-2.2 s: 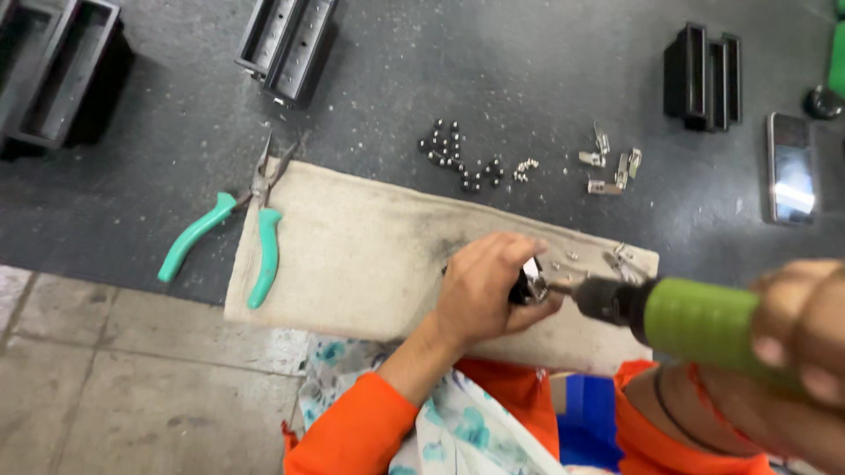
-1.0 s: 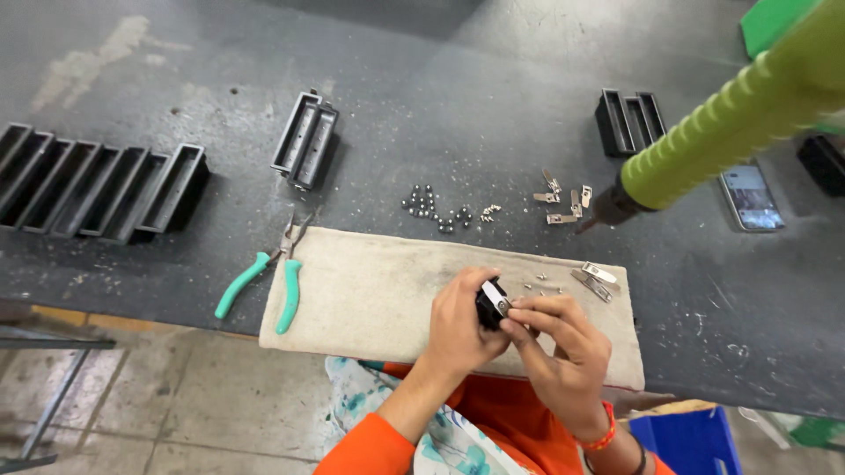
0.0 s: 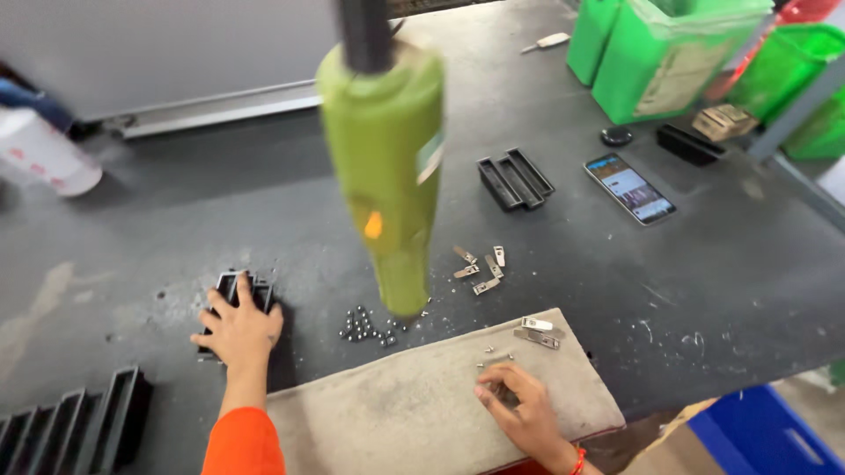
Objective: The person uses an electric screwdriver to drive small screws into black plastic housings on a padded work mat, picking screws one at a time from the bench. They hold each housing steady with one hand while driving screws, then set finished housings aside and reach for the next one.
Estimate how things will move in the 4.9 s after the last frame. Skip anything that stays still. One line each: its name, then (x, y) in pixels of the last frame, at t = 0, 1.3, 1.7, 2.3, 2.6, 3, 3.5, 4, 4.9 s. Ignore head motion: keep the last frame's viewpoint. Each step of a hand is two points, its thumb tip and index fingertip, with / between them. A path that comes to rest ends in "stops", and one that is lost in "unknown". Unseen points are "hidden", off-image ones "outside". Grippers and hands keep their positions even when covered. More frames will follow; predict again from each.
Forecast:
green electric screwdriver: (389, 172) (389, 172) (389, 172) (389, 172) (389, 172) (389, 172) (389, 172) (415, 200) (459, 248)
black plastic housing: (260, 301) (265, 324) stops
black plastic housing: (498, 185) (498, 185) (498, 185) (498, 185) (498, 185) (498, 185) (497, 184) (371, 235) (439, 407)
left hand: (279, 303)/(239, 266) (461, 397)/(440, 353) (464, 399)/(449, 360) (458, 394)/(453, 367) (459, 302)/(443, 272) (500, 243)/(493, 205) (502, 234)/(495, 201) (349, 192)/(359, 202) (471, 432)/(423, 361)
right hand: (480, 392)/(483, 383) (475, 379)/(473, 361) (483, 385)/(481, 372) (507, 359)/(509, 351) (502, 362)/(503, 356) (496, 363)/(497, 359) (488, 365)/(491, 361) (477, 362)/(479, 362) (473, 309)/(471, 206)

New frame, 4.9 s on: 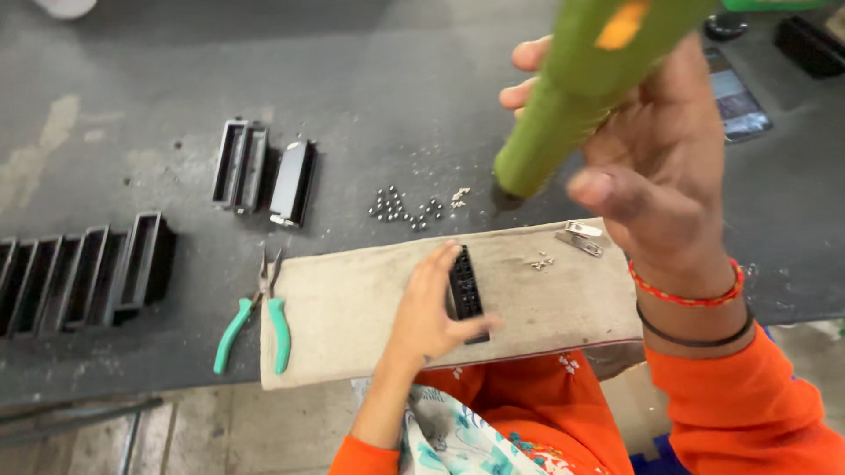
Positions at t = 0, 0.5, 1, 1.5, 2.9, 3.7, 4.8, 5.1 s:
green electric screwdriver: (601, 66) (630, 165) (614, 195) (603, 177) (634, 186) (615, 192) (604, 191) (600, 193)
small round-headed screw: hidden hidden hidden hidden (478, 276) (482, 277) (456, 280) (456, 279)
left hand: (490, 321)/(451, 249) (509, 336)/(461, 251) (512, 338)/(462, 249) (433, 234)/(429, 222) (471, 292)/(471, 281) (476, 288)/(476, 280) (501, 327)/(460, 273) (502, 328)/(461, 274)
right hand: (579, 166)/(598, 31) (526, 215)/(542, 179) (517, 238)/(530, 211) (507, 221)/(527, 201) (529, 219)/(549, 202) (512, 227)/(535, 209) (511, 225)/(525, 207) (505, 229)/(521, 213)

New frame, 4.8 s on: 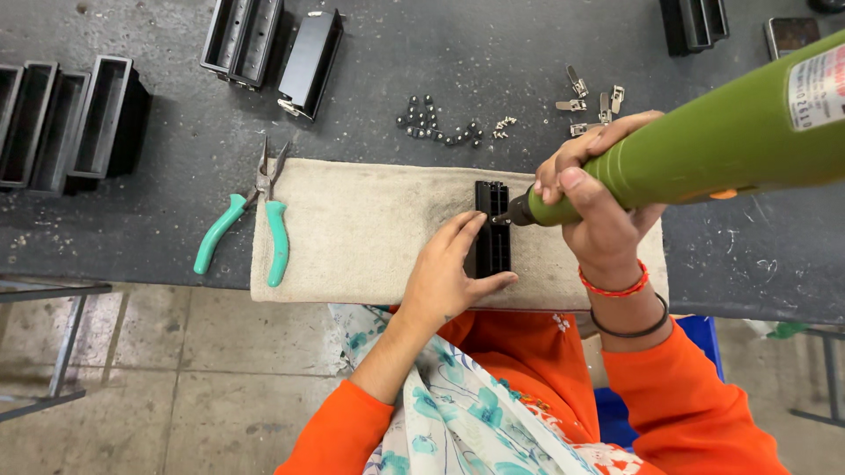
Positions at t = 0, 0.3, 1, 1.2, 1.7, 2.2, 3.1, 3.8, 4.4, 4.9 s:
green electric screwdriver: (706, 152) (700, 153) (789, 90) outside (697, 49) stops
black plastic housing: (492, 232) (493, 232) (485, 225) (475, 200) (502, 225) (511, 241) (507, 246) (503, 241) (516, 245) (496, 235)
small metal clip: (584, 128) (584, 128) (584, 128) (584, 128) (575, 131) (568, 133) (543, 255) (526, 240) (519, 245) (496, 231)
left hand: (513, 277)/(482, 213) (514, 278)/(483, 214) (487, 246)/(470, 215) (488, 219)/(478, 183) (532, 228)/(497, 179) (533, 242)/(517, 212) (532, 251)/(515, 217) (519, 258)/(514, 213) (531, 263)/(523, 203) (523, 236)/(512, 199)
right hand: (576, 171)/(601, 153) (566, 174)/(593, 159) (663, 128)/(692, 78) (838, 111)/(764, 74) (668, 135)/(656, 131) (571, 140)/(573, 120) (559, 263)/(553, 240) (530, 267)/(542, 239) (525, 270)/(538, 246) (542, 194)/(541, 179)

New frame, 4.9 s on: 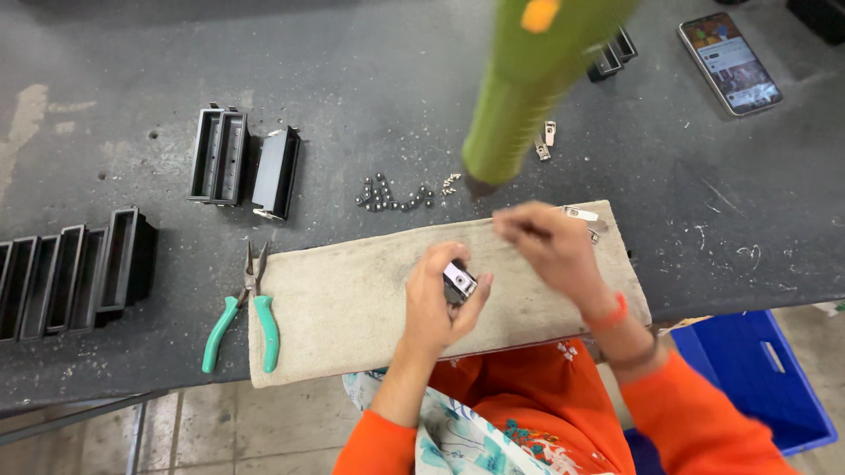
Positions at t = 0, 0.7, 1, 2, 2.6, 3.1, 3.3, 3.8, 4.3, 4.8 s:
green electric screwdriver: (531, 73) (531, 73) (531, 73) (531, 73) (531, 73) (682, 166) (689, 203) (678, 200) (679, 231) (664, 254)
black plastic housing: (457, 284) (461, 285) (460, 286) (463, 279) (468, 274) (470, 267) (469, 263) (470, 262) (477, 260) (481, 264)
small metal clip: (459, 278) (472, 282) (468, 282) hidden (480, 267) (480, 258) (479, 255) (480, 253) (489, 255) (500, 264)
left hand: (487, 277)/(462, 248) (494, 281)/(471, 250) (491, 284)/(467, 251) (488, 290)/(468, 245) (501, 271)/(470, 237) (501, 260)/(466, 232) (498, 263)/(464, 227) (501, 262)/(467, 226) (508, 265)/(469, 226) (516, 258)/(480, 232)
right hand: (502, 232)/(498, 219) (458, 179)/(466, 174) (465, 176)/(465, 173) (483, 292)/(475, 284) (542, 255)/(544, 242) (569, 200)/(591, 180) (588, 216)/(596, 200) (575, 220)/(582, 201) (572, 238)/(587, 218) (577, 249)/(605, 215)

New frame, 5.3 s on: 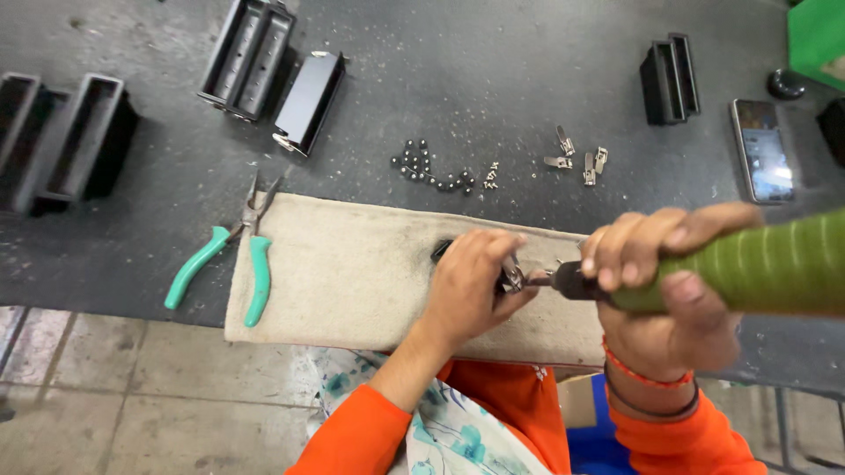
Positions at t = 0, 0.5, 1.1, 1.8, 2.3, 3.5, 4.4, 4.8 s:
green electric screwdriver: (733, 268) (826, 120) (826, 120) (826, 120) (767, 264) (833, 171) (717, 68) (717, 68)
black plastic housing: (506, 273) (498, 290) (497, 309) (464, 259) (479, 290) (478, 275) (481, 269) (474, 269)
small metal clip: (512, 272) (503, 285) (502, 307) hidden hidden hidden hidden hidden
small metal clip: (557, 162) (557, 162) (557, 162) (557, 162) (557, 162) (557, 162) (534, 232) (488, 263)
left hand: (537, 280)/(519, 236) (522, 302)/(494, 228) (546, 300)/(515, 277) (490, 274)/(468, 235) (501, 298)/(482, 258) (502, 278)/(488, 236) (511, 270)/(482, 237) (499, 279)/(480, 235)
right hand: (683, 272)/(687, 240) (532, 325)/(549, 305) (550, 277)/(532, 253) (709, 281)/(787, 187) (676, 271)/(690, 250) (779, 226)/(748, 161) (541, 262)/(549, 237) (495, 292)/(509, 266)

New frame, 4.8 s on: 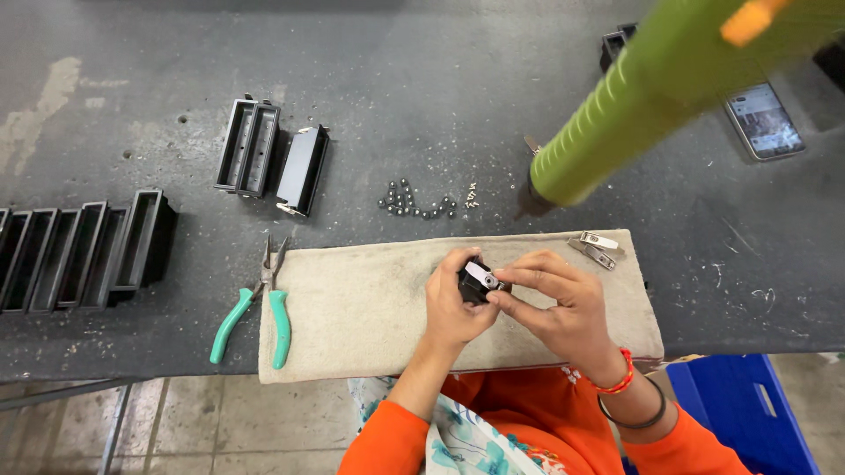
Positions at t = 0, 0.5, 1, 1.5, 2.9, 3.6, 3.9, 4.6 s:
green electric screwdriver: (660, 92) (660, 92) (660, 92) (660, 92) (660, 92) (660, 92) (660, 92) (723, 216)
black plastic housing: (477, 282) (473, 292) (475, 292) (477, 293) (487, 291) (491, 283) stops
small metal clip: (482, 274) (477, 285) (478, 290) (483, 290) (492, 287) (498, 277) stops
left hand: (503, 287)/(474, 250) (508, 292)/(473, 249) (503, 293)/(477, 260) (511, 290)/(486, 261) (523, 293)/(490, 255) (520, 296)/(493, 249) (519, 295)/(495, 248) (529, 281)/(492, 245)
right hand: (493, 300)/(498, 273) (490, 308)/(496, 286) (486, 312)/(497, 293) (487, 204)/(481, 197) (539, 294)/(539, 280) (514, 302)/(498, 286) (515, 299)/(499, 283) (677, 209)/(696, 188)

